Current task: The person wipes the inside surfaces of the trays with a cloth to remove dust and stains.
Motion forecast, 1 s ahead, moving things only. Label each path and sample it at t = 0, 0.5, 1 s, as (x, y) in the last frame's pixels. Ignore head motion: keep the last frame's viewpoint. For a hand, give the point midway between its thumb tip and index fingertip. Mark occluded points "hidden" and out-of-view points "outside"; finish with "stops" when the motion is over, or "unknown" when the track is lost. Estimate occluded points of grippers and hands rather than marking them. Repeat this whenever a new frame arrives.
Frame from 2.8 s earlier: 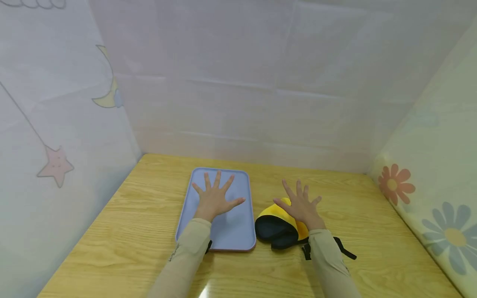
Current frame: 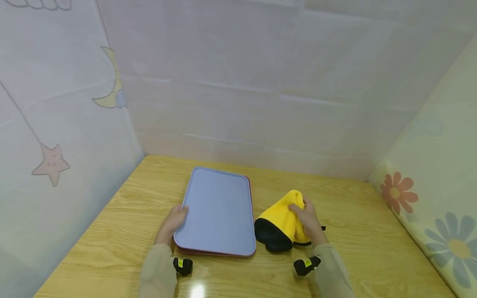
light blue plastic tray: (218, 210) (219, 204) (231, 204)
left hand: (192, 209) (194, 207) (205, 209)
right hand: (298, 204) (297, 194) (290, 190)

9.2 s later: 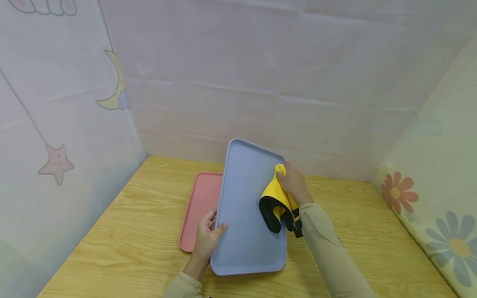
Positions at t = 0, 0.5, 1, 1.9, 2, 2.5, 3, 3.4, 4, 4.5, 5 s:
yellow and black cloth: (279, 199) (280, 198) (278, 198) (260, 196) (258, 196) (247, 197) (246, 198) (253, 197) (269, 202) (276, 206) (275, 208)
left hand: (231, 219) (230, 214) (234, 213) (237, 212) (237, 212) (240, 215) (241, 215) (241, 216) (237, 212) (236, 212) (234, 216)
right hand: (287, 171) (288, 171) (280, 169) (256, 166) (253, 166) (240, 168) (238, 171) (245, 171) (266, 172) (278, 178) (279, 179)

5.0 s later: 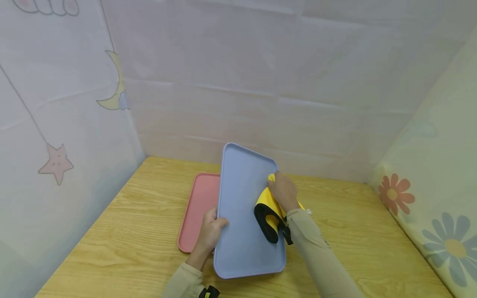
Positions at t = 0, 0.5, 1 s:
yellow and black cloth: (274, 209) (257, 208) (246, 207)
right hand: (278, 179) (259, 179) (240, 180)

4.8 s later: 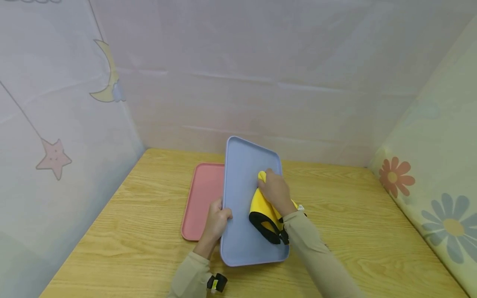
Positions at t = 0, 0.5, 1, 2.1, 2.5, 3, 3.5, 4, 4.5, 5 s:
yellow and black cloth: (268, 209) (254, 207) (248, 209) (274, 214) (279, 220) (277, 220) (269, 218) (252, 216) (242, 219) (245, 218)
left hand: (237, 208) (239, 210) (241, 207) (236, 209) (235, 208) (236, 203) (235, 195) stops
right hand: (269, 180) (252, 178) (238, 181) (267, 186) (279, 192) (280, 192) (270, 190) (250, 188) (232, 192) (232, 192)

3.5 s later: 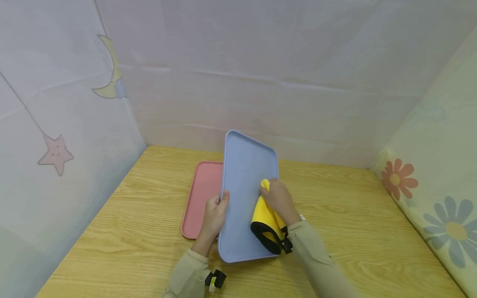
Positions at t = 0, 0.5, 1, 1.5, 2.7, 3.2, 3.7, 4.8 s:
yellow and black cloth: (269, 218) (253, 215) (243, 218) (245, 218) (272, 219) (273, 219) (268, 221) (245, 230)
right hand: (272, 190) (251, 187) (233, 191) (233, 191) (273, 192) (277, 191) (271, 194) (236, 201)

